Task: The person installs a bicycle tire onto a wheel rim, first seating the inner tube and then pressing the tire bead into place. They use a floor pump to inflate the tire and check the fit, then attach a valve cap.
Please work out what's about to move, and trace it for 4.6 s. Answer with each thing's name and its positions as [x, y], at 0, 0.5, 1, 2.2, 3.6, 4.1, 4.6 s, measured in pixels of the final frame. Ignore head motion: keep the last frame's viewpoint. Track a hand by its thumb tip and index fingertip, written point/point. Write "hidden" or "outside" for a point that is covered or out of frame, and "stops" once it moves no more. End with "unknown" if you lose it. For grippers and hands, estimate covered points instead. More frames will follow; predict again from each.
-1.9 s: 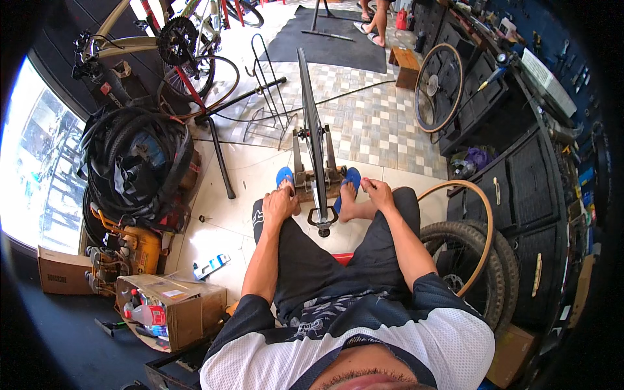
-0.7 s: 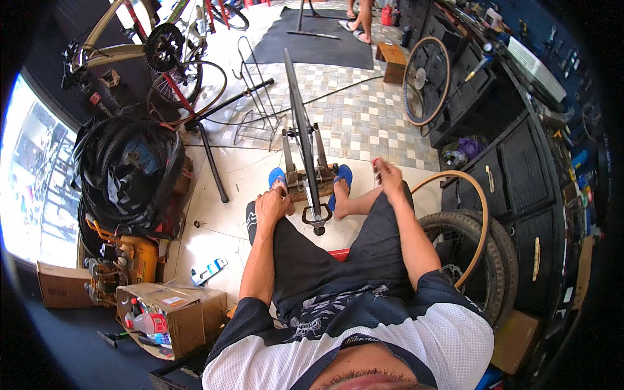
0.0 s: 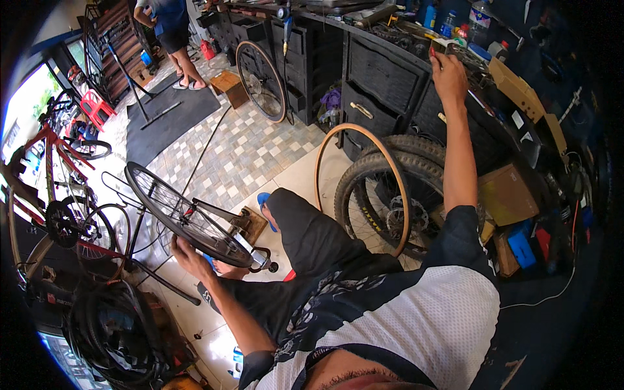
black spoked bicycle wheel: [187, 213] [188, 211] [172, 231] [137, 262] [128, 261] [67, 259] [149, 156]
metal truing stand with wooden base: [237, 229] [241, 230] [229, 247] [201, 270] stops
left hand: [179, 239]/[175, 236] [184, 219]/[167, 220] [165, 243]/[153, 244] [115, 293]/[115, 297] [100, 279]/[99, 283] unknown
right hand: [433, 57]/[436, 53] [420, 63]/[427, 54] [427, 65]/[434, 56] [210, 213]/[213, 212] [237, 203]/[237, 195] [294, 119]/[292, 108] [361, 83]/[362, 74]

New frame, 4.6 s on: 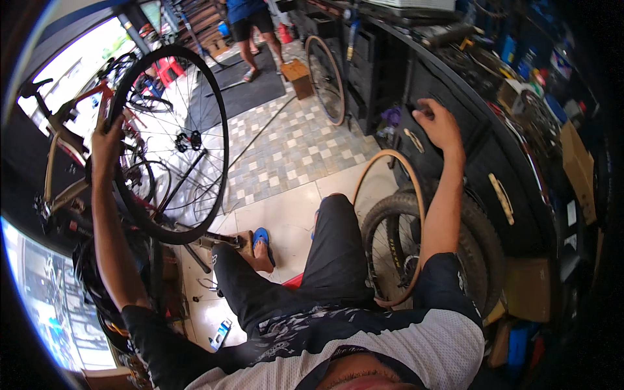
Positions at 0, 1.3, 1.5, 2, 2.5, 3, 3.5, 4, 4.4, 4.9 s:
black spoked bicycle wheel: [177, 143] [260, 197] [260, 199] stops
tan-wall bicycle tire: [388, 228] [388, 229] [377, 218] [315, 149] [289, 107] [294, 152] [290, 144] [297, 142] [294, 120] [293, 128]
left hand: [116, 120]/[113, 126] [253, 185]/[250, 187] [259, 196]/[254, 196] [261, 209]/[252, 205] [331, 173]/[312, 147] [294, 130]/[288, 130] [293, 127]/[285, 127] [296, 115]/[290, 118] [291, 83]/[292, 85] [315, 196]/[289, 172]
right hand: [411, 112]/[417, 101] [427, 209]/[439, 195] [405, 188]/[414, 174] [315, 108]/[320, 88] [266, 66]/[281, 44] [322, 204]/[335, 181] [327, 212]/[329, 194] [326, 212]/[328, 193] [307, 179]/[310, 164] [272, 100]/[275, 97]

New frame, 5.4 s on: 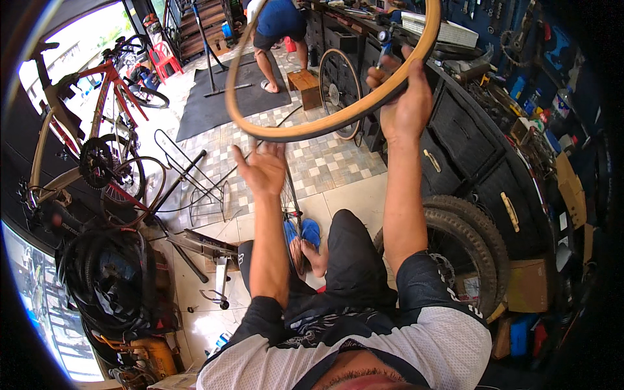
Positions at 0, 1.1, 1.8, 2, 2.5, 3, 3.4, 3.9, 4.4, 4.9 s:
black spoked bicycle wheel: [292, 213] [292, 213] [292, 213] [292, 213] [292, 213] [284, 205] [281, 188] [287, 217] [282, 216] [276, 198]
tan-wall bicycle tire: [331, 54] [338, 160] [322, 159] [336, 190] [336, 191] [336, 187] [346, 181] [322, 156] [309, 199] [305, 199]
left hand: [229, 149]/[261, 132] [302, 97]/[300, 100] [308, 107]/[325, 115] [331, 155]/[336, 159] [310, 190]/[294, 173] [282, 201]/[266, 187] [292, 207]/[278, 202] [267, 164]/[263, 173] [274, 211]/[264, 205] [284, 207]/[278, 204]
right hand: [411, 63]/[403, 50] [374, 210]/[379, 199] [368, 201]/[374, 192] [359, 198]/[365, 186] [358, 187]/[365, 183] [358, 178]/[365, 173] [370, 161]/[377, 154] [339, 139]/[347, 132] [317, 186]/[325, 181] [308, 188]/[316, 180]

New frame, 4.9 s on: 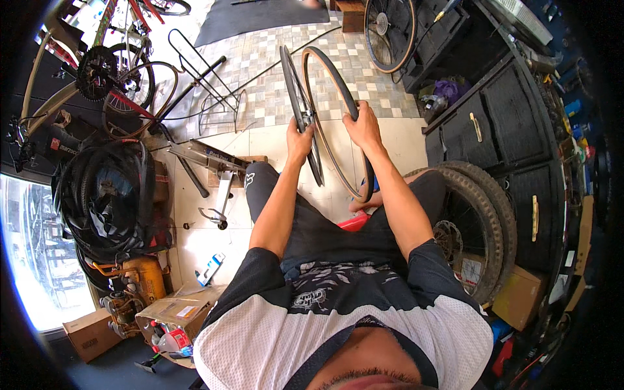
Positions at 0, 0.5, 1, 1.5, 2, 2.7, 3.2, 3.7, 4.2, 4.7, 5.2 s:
black spoked bicycle wheel: [302, 115] [317, 133] [323, 133] [324, 131] [330, 134] [331, 138] [332, 137] [333, 137] [330, 136] [315, 135] [328, 117]
tan-wall bicycle tire: [337, 124] [337, 124] [340, 133] [339, 131] [341, 131] [341, 132] [341, 131] [339, 131] [334, 131] [322, 128] [336, 109]
left hand: [310, 127]/[303, 122] [320, 114]/[330, 111] [337, 117]/[344, 112] [341, 116]/[346, 111] [348, 117]/[354, 114] [351, 115]/[357, 113] [353, 117]/[359, 113] [353, 116]/[360, 112] [339, 114]/[352, 112] [333, 108]/[329, 112] [370, 149]/[357, 133]
right hand: [344, 112]/[354, 106] [351, 112]/[360, 106] [350, 107]/[358, 102] [353, 110]/[360, 104] [359, 109]/[365, 106] [356, 110]/[365, 105] [360, 112]/[373, 111] [360, 111]/[370, 111] [352, 112]/[364, 115] [340, 98]/[338, 107] [316, 9]/[303, 36]

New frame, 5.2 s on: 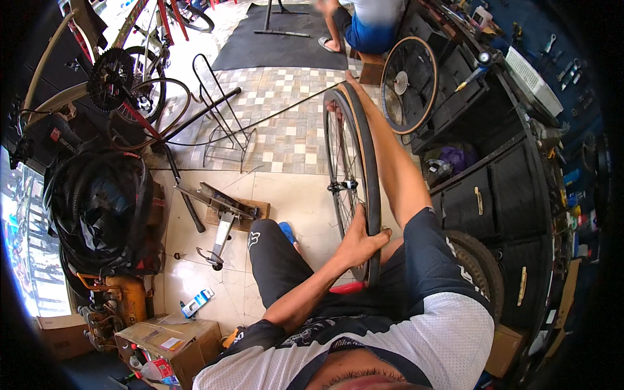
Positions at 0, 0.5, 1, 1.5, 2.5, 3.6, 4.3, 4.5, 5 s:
black spoked bicycle wheel: [346, 185] [328, 122] [329, 161] [336, 172] [339, 181] [345, 185] [347, 190] [348, 189] [363, 193]
tan-wall bicycle tire: [358, 183] [338, 127] [336, 158] [349, 172] [349, 179] [350, 184] [350, 179] [351, 178] [366, 185]
left hand: [387, 230]/[375, 211] [325, 213]/[321, 189] [322, 130]/[326, 135] [348, 145]/[339, 148] [348, 156]/[341, 160] [353, 190]/[333, 164] [335, 182]/[330, 163] [340, 178]/[334, 158] [343, 185]/[338, 168]
right hand: [352, 70]/[333, 96] [349, 125]/[342, 125] [342, 233]/[341, 222] [359, 164]/[355, 182] [357, 175]/[353, 190] [356, 179]/[366, 165] [365, 182]/[372, 166] [369, 179]/[374, 162] [363, 188]/[366, 165]

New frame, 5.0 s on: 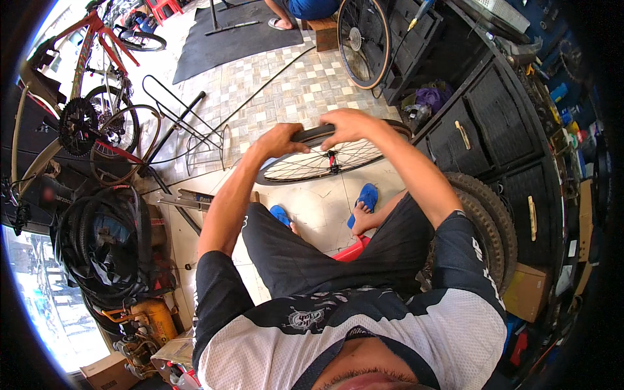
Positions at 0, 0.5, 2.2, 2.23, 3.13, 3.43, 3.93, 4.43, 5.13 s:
black spoked bicycle wheel: [332, 156] [343, 155] [334, 167] [335, 168] [336, 161] [344, 158] [352, 153] [316, 166] [334, 168]
tan-wall bicycle tire: [333, 147] [342, 147] [333, 159] [334, 159] [336, 152] [343, 150] [351, 148] [313, 159] [332, 160]
left hand: [309, 153]/[301, 138] [301, 169]/[291, 159] [321, 159]/[309, 143] [322, 159]/[310, 143] [318, 143]/[311, 132] [300, 149]/[294, 139] [300, 160]/[293, 154] [324, 141]/[316, 129] [305, 151]/[297, 141]
right hand: [329, 151]/[329, 127] [351, 150]/[352, 131] [325, 156]/[327, 138] [326, 156]/[327, 137] [339, 139]/[343, 124] [346, 137]/[348, 123] [346, 137]/[346, 125] [361, 147]/[362, 132] [339, 145]/[335, 131]

